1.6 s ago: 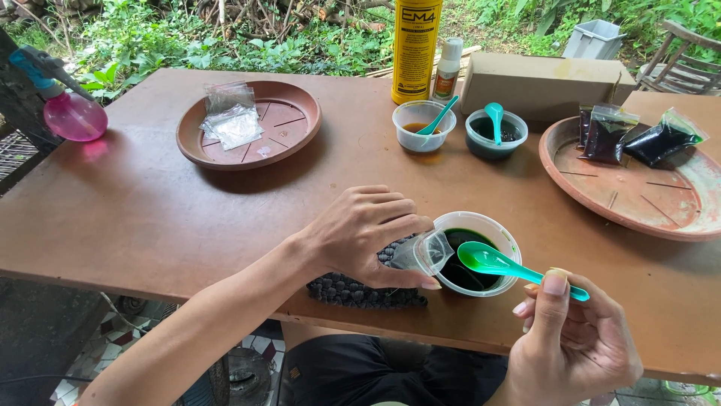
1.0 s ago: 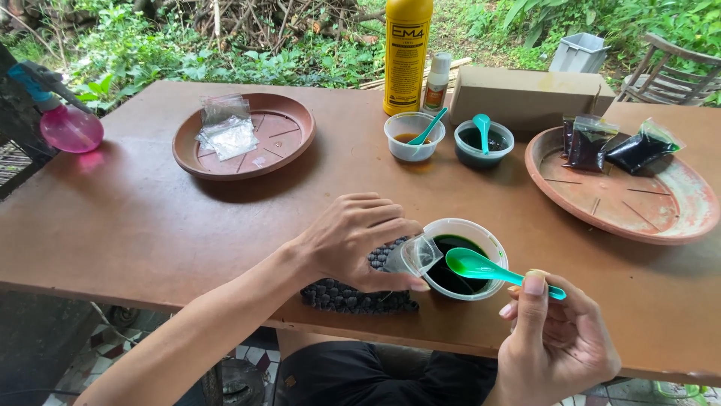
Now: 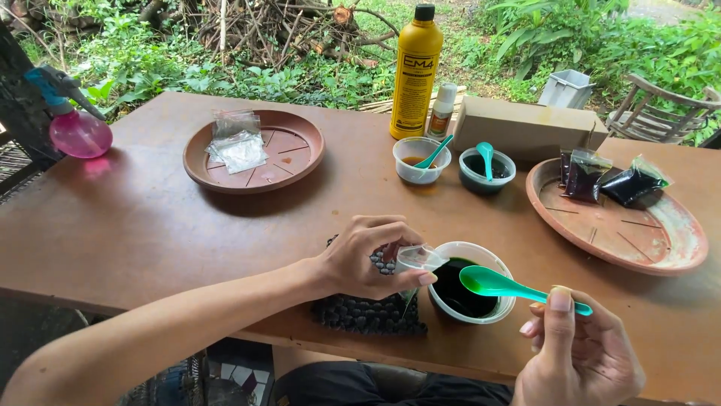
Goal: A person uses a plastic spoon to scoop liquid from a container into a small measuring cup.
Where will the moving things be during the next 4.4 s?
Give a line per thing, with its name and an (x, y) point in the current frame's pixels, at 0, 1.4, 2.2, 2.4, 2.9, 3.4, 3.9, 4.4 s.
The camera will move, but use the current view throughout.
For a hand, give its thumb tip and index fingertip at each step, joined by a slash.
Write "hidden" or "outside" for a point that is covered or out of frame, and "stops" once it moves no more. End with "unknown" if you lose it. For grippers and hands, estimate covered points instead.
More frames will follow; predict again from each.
small clear zip bag: (416, 268) (419, 276) (429, 270) (430, 273) (434, 275) (434, 272) stops
left hand: (430, 282)/(424, 253) (429, 293)/(425, 261) (434, 301)/(443, 253) (431, 307)/(446, 253) (434, 306)/(451, 255) (431, 305)/(444, 248) stops
right hand: (565, 291)/(560, 292) (545, 280)/(542, 286) (542, 281)/(538, 286) (541, 283)/(537, 288) (540, 285)/(537, 288) (550, 283)/(543, 293) (577, 290)/(566, 298) (563, 275)/(546, 285)

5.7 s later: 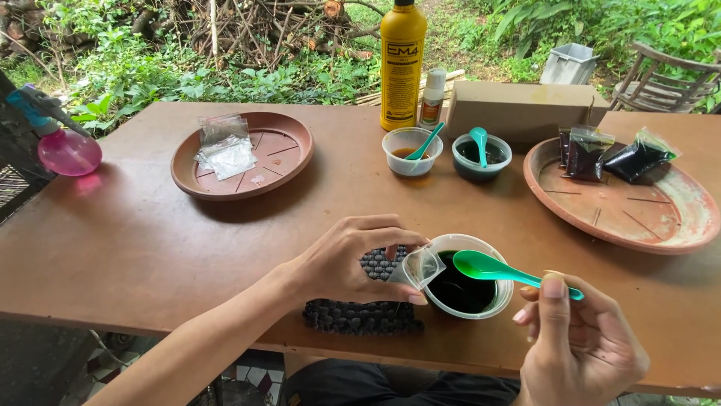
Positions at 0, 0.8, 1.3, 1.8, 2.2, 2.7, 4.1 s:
teal plastic soup spoon: (505, 272) (495, 277) (494, 278) (498, 273) (492, 280) (500, 280) (494, 261)
left hand: (417, 304)/(429, 246) (415, 268)/(414, 261) (416, 265)/(409, 268) (413, 311)/(425, 251) (408, 311)/(422, 250) (411, 311)/(419, 256) (407, 288)/(412, 248)
right hand: (555, 274)/(548, 280) (537, 277)/(533, 282) (535, 277)/(533, 282) (542, 274)/(536, 281) (530, 274)/(526, 281) (559, 275)/(549, 284) (556, 271)/(548, 267)

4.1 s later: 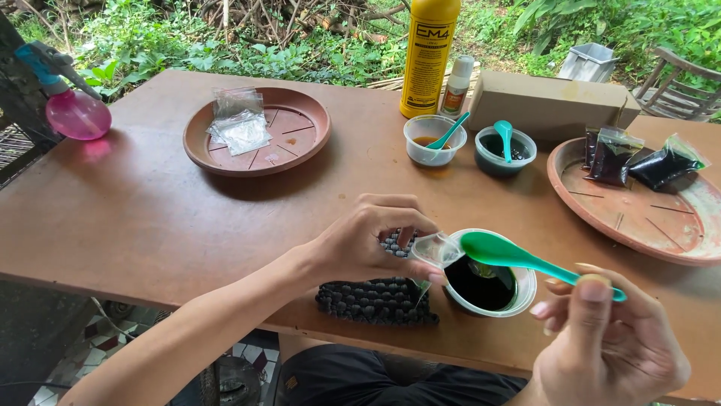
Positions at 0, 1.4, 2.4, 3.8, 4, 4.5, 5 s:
teal plastic soup spoon: (526, 259) (516, 281) (522, 269) (517, 269) (516, 269) (514, 269) (514, 275)
right hand: (596, 275)/(583, 270) (561, 274)/(555, 281) (595, 266)/(568, 278) (560, 275)/(555, 281) (559, 275)/(553, 280) stops

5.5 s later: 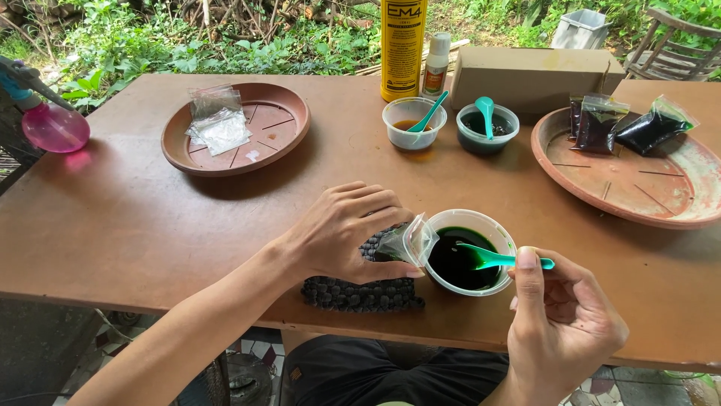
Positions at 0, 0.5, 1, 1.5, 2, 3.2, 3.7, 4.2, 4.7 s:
teal plastic soup spoon: (496, 259) (496, 258) (508, 255) (489, 245) (470, 240) (504, 258) (516, 257) (462, 238) (508, 248)
left hand: (419, 274)/(411, 221) (421, 274)/(413, 221) (420, 271)/(413, 221) (419, 272)/(414, 223) (418, 271)/(414, 222) (421, 271)/(421, 209) stops
right hand: (530, 248)/(531, 253) (543, 248)/(540, 257) (575, 254)/(563, 260) (555, 239)/(545, 248) (513, 247)/(520, 245) (561, 249)/(555, 259) (588, 256)/(573, 262) (502, 238)/(507, 235) (571, 252)/(565, 257)

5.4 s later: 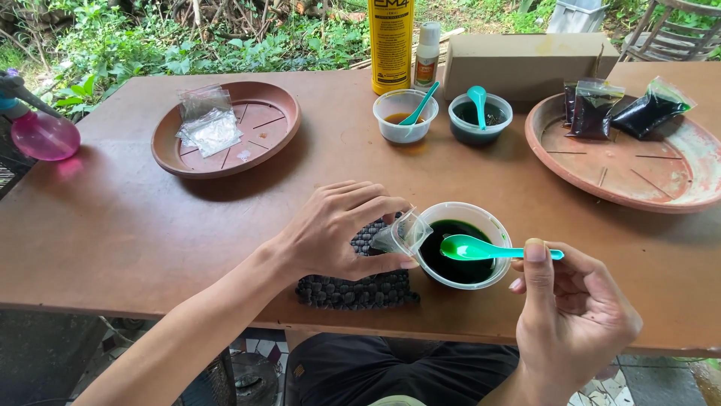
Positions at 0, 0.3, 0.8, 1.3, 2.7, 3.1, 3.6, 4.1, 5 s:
teal plastic soup spoon: (490, 250) (494, 250) (511, 248) (463, 230) (492, 249) (493, 250) (511, 247) (492, 235) (493, 237)
right hand: (537, 240)/(540, 246) (545, 237)/(548, 246) (584, 244)/(569, 252) (513, 221)/(514, 223) (535, 238)/(540, 241) (534, 239)/(540, 241) (574, 241)/(573, 251) (562, 227)/(551, 237) (546, 236)/(546, 243)

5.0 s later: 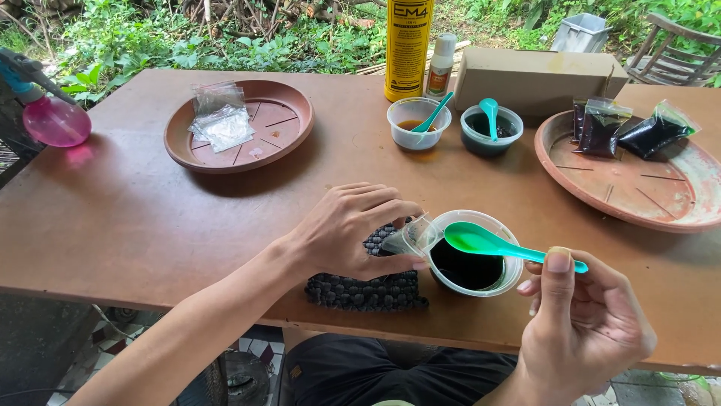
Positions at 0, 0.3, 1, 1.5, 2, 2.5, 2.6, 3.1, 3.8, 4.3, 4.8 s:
teal plastic soup spoon: (504, 248) (513, 254) (497, 257) (501, 257) (501, 255) (513, 258) (513, 257) (456, 233) (517, 245) (502, 252) (500, 254)
small clear zip bag: (412, 239) (416, 239) (414, 240) (411, 240) (413, 241) (414, 242) (414, 242) (401, 240) (407, 239) (404, 242) (393, 237)
left hand: (424, 264)/(420, 213) (424, 264)/(423, 212) (423, 268)/(421, 214) (424, 274)/(418, 217) (423, 272)/(420, 220) (425, 274)/(427, 214) (426, 272)/(426, 213) (421, 264)/(423, 216) (419, 265)/(418, 217) (419, 242)/(412, 232) (411, 229)/(401, 233)
right hand: (557, 250)/(556, 256) (573, 255)/(567, 262) (543, 250)/(546, 256) (546, 246)/(548, 258) (545, 246)/(546, 258) (577, 255)/(567, 261) (580, 256)/(571, 264) (486, 228)/(496, 230) (577, 250)/(569, 257) (549, 251)/(549, 259) (548, 249)/(548, 259)

